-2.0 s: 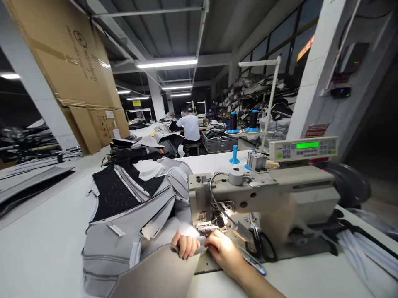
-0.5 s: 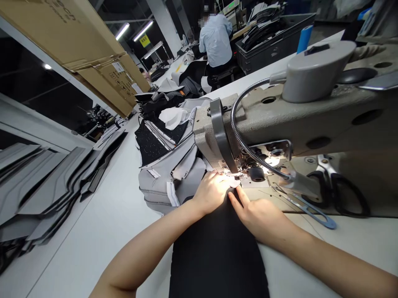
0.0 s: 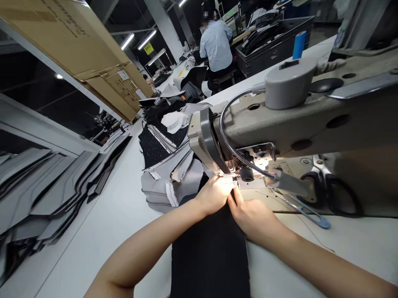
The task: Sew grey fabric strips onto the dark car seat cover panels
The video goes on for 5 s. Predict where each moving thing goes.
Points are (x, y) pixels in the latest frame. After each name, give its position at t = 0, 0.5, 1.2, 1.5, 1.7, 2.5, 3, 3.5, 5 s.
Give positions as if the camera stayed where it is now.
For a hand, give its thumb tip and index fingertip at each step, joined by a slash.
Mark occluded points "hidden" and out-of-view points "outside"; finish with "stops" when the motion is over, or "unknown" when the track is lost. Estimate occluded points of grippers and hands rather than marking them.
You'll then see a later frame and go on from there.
grey and black car seat cover: (171, 157) (171, 157) (152, 180) (153, 220) (152, 221) (151, 185) (151, 184) (153, 182) hidden
black fabric panel with grey backing: (210, 250) (208, 257) (183, 255) (202, 293) (217, 270) (193, 244) (209, 242) (212, 246) (196, 249)
left hand: (229, 186)/(236, 187) (224, 186)/(228, 181) (87, 234)/(110, 215) outside/(158, 287) (209, 280)/(234, 260) (205, 175)/(211, 174) (219, 190)/(232, 185) (225, 194)/(234, 184) unknown
right hand: (242, 211)/(228, 193) (246, 214)/(231, 205) (198, 194)/(199, 185) (197, 240)/(192, 225) (212, 275)/(198, 257) (229, 225)/(213, 219) (247, 241)/(219, 223) (251, 250)/(217, 232) (213, 242)/(201, 231)

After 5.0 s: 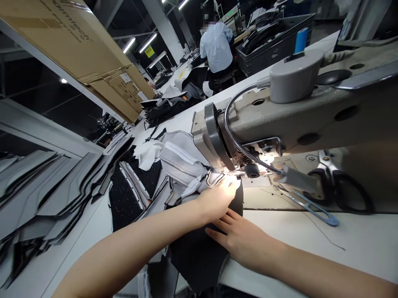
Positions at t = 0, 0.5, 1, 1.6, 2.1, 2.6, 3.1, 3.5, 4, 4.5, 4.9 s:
grey and black car seat cover: hidden (160, 191) (160, 193) (158, 190) (167, 222) (162, 212) (154, 225) (158, 217) (161, 227) (157, 222) (163, 220)
black fabric panel with grey backing: (202, 247) (199, 255) (203, 256) (192, 249) (226, 296) (177, 290) outside outside outside (204, 282) (221, 262)
right hand: (218, 241)/(205, 230) (218, 241)/(205, 230) (225, 234)/(210, 226) (237, 241)/(208, 231) (236, 252)/(230, 249) (223, 270)/(211, 247) (196, 204)/(199, 207) (191, 223)/(192, 227) (230, 216)/(233, 216) (231, 230)/(227, 230) (233, 276)/(225, 260)

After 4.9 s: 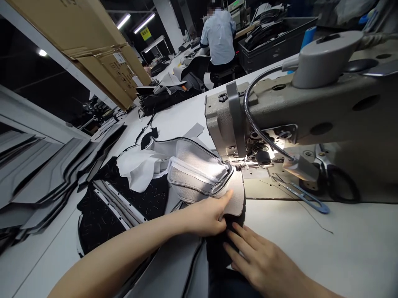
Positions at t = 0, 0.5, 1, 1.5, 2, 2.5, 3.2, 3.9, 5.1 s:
grey and black car seat cover: (162, 207) (163, 202) (164, 205) (166, 205) (167, 199) (167, 204) (170, 202) (170, 198) (165, 163)
black fabric panel with grey backing: (224, 244) (231, 209) (236, 198) (240, 193) (235, 191) (234, 192) hidden hidden hidden
left hand: (222, 222)/(232, 190) (227, 197)/(236, 183) (234, 184)/(237, 186) (239, 180)/(237, 183) (222, 213)/(227, 176) (219, 196)/(233, 185) (228, 191)/(240, 183) (228, 191)/(236, 175) (224, 180)/(237, 174)
right hand: (230, 259)/(223, 244) (233, 234)/(225, 226) (235, 228)/(227, 219) (232, 229)/(228, 214) outside/(177, 244) (239, 218)/(227, 207) (223, 225)/(217, 211) (221, 215)/(212, 202) (216, 194)/(207, 185)

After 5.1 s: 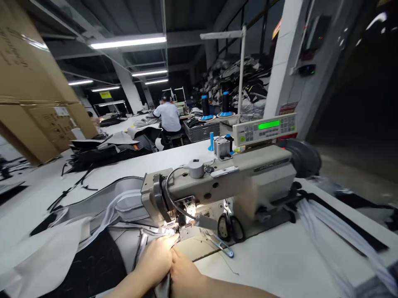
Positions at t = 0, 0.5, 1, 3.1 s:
grey and black car seat cover: (93, 248) outside outside hidden
left hand: (167, 253)/(180, 242) (173, 266)/(179, 257) (178, 271)/(179, 261) unknown
right hand: (157, 279)/(148, 267) (156, 295)/(150, 278) (182, 292)/(175, 280) unknown

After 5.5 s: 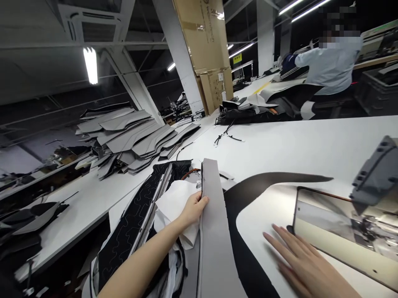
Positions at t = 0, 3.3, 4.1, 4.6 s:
grey and black car seat cover: (165, 228) (260, 154) (257, 157) (253, 164)
long grey fabric strip: (215, 232) (271, 176) (276, 182) (275, 190)
left hand: (211, 197)/(210, 202) (319, 233)/(331, 215) (304, 204)/(314, 200) (333, 225)/(336, 224)
right hand: (280, 264)/(264, 239) (309, 193)/(313, 188) unknown

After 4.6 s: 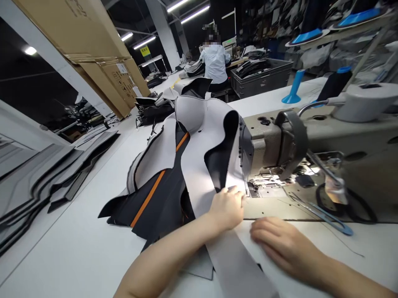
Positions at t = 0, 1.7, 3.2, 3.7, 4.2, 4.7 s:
long grey fabric strip: (200, 192) (195, 199) (208, 203) stops
left hand: (241, 202)/(243, 199) (237, 220)/(241, 206) (260, 221)/(257, 200) (262, 219)/(260, 202) (257, 211)/(260, 201) (255, 212)/(260, 201)
right hand: (258, 241)/(247, 240) (241, 273)/(238, 276) (277, 221)/(265, 214) (281, 216)/(265, 209) (304, 186)/(304, 194) (313, 210)/(299, 202)

